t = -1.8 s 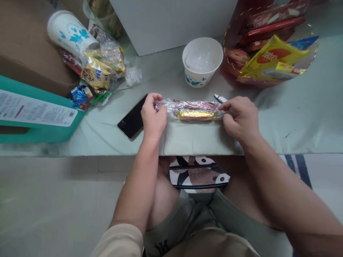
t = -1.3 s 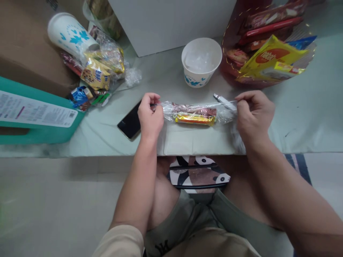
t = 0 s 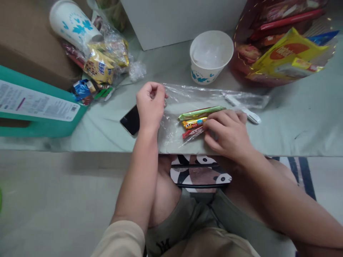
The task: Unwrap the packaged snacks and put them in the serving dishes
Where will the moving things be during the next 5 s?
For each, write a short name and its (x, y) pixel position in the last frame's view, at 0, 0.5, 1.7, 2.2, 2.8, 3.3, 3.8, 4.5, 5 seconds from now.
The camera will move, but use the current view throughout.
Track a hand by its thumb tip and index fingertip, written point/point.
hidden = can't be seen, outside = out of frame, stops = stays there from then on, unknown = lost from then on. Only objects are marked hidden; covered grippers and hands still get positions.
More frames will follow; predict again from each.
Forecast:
clear plastic wrap sheet: (196, 111) (196, 113) (191, 114) (188, 113) (188, 118) (183, 116) (187, 101) (177, 109) (175, 114)
bunch of colorful snack bars: (200, 122) (201, 119) (196, 128) (194, 130) (199, 127) (201, 119) (217, 113) (217, 114) (238, 119)
left hand: (164, 79)/(164, 91) (184, 100)/(173, 99) (180, 106)/(176, 108) (174, 113)/(171, 118) (174, 102)/(172, 108) (169, 102)/(168, 107) (182, 96)/(179, 105) (168, 92)/(166, 109) (153, 92)/(150, 110)
right hand: (206, 129)/(204, 128) (205, 131)/(200, 132) (199, 129)/(196, 121) (193, 135)/(191, 122) (198, 132)/(196, 117) (197, 125)/(203, 108) (201, 126)/(208, 107) (242, 91)/(220, 99) (274, 94)/(240, 104)

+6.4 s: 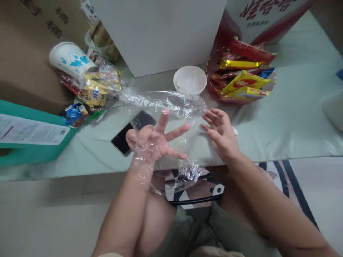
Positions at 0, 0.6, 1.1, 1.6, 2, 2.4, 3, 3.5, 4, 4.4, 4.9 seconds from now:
clear plastic wrap sheet: (167, 132) (191, 139) (187, 137) (185, 139) (185, 140) (191, 142) (185, 126) (182, 126) (181, 126) (184, 126) (193, 126)
left hand: (138, 122)/(149, 138) (148, 130)/(147, 133) (141, 115)/(138, 121) (153, 124)/(154, 133) (140, 131)/(149, 139) (133, 129)/(147, 131) (149, 116)/(144, 108) (149, 114)/(143, 107) (143, 117)/(140, 111) (143, 115)/(144, 111) (159, 121)/(163, 126)
right hand: (204, 131)/(210, 113) (239, 100)/(229, 108) (237, 111)/(224, 103) (224, 117)/(220, 115) (228, 116)/(230, 108) (240, 115)/(240, 108) (220, 118)/(223, 108) (213, 123)/(219, 110) (223, 117)/(226, 112) (225, 115)/(230, 113) unknown

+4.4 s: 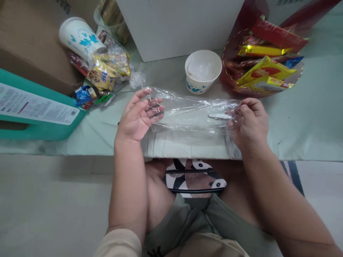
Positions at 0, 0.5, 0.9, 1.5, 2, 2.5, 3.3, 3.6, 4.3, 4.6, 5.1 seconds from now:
clear plastic wrap sheet: (192, 114) (202, 114) (199, 114) (201, 117) (200, 108) (201, 111) (196, 118) (191, 116) (187, 115) (189, 118) (188, 118)
left hand: (151, 98)/(152, 94) (167, 106)/(170, 113) (154, 94)/(166, 104) (165, 104)/(166, 103) (166, 112)/(160, 82) (165, 104)/(164, 92) (166, 110)/(167, 110) (164, 104)/(167, 106) (158, 105)/(161, 109) (154, 116)/(157, 113) (163, 112)/(164, 114)

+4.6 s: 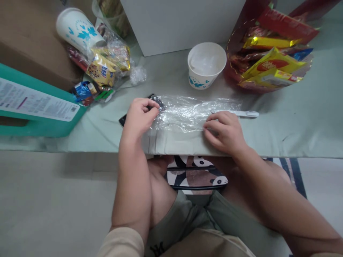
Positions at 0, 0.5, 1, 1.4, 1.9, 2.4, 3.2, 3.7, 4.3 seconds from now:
clear plastic wrap sheet: (191, 114) (191, 114) (191, 114) (190, 112) (185, 128) (220, 97) (213, 107) (208, 129) (201, 120)
left hand: (155, 111)/(159, 109) (165, 108)/(166, 110) (160, 96)/(157, 96) (167, 100)/(158, 95) (173, 121)/(165, 102) (149, 75)/(172, 87) (195, 104)/(192, 107) (188, 110)/(185, 111) (185, 105)/(185, 108)
right hand: (205, 128)/(203, 129) (202, 126)/(203, 131) (202, 128)/(201, 130) (203, 126)/(202, 128) (192, 127)/(192, 94) (206, 105)/(210, 109) (216, 100)/(222, 105) (220, 106)/(226, 113) (211, 109)/(219, 93)

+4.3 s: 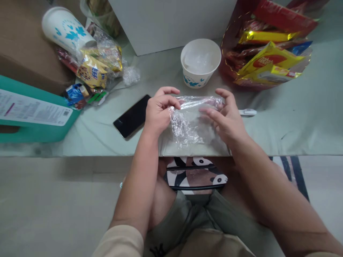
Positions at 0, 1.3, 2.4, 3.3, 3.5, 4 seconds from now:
clear plastic wrap sheet: (196, 121) (197, 108) (195, 111) (204, 113) (201, 111) (199, 115)
left hand: (179, 106)/(179, 110) (193, 112)/(191, 108) (176, 115)/(178, 103) (203, 115)/(203, 101) (202, 114)/(203, 104) (194, 116)/(198, 109)
right hand: (206, 110)/(215, 93) (203, 113)/(206, 111) (207, 109)/(217, 97) (208, 114)/(214, 118) (204, 112)/(208, 113) (208, 114)/(216, 100)

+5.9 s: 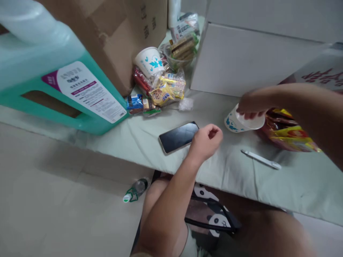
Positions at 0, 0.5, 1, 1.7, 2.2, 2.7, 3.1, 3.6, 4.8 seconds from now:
white utility knife: (261, 159) (261, 159) (261, 159) (262, 154) (263, 154) (260, 153) (255, 157) (262, 155) (278, 161)
plastic-wrapped yellow snack packs: (162, 93) (160, 95) (189, 110) (242, 137) (233, 132) (246, 139) (241, 132) (231, 138) (235, 149)
left hand: (220, 133)/(221, 136) (215, 135)/(209, 141) (218, 146)/(217, 149) (250, 140)/(235, 131) (239, 139)/(222, 122) (246, 148)/(243, 135) (242, 139)/(229, 126) (231, 143)/(220, 136) (228, 143)/(224, 142)
right hand: (226, 90)/(233, 91) (164, 100)/(155, 93) unknown

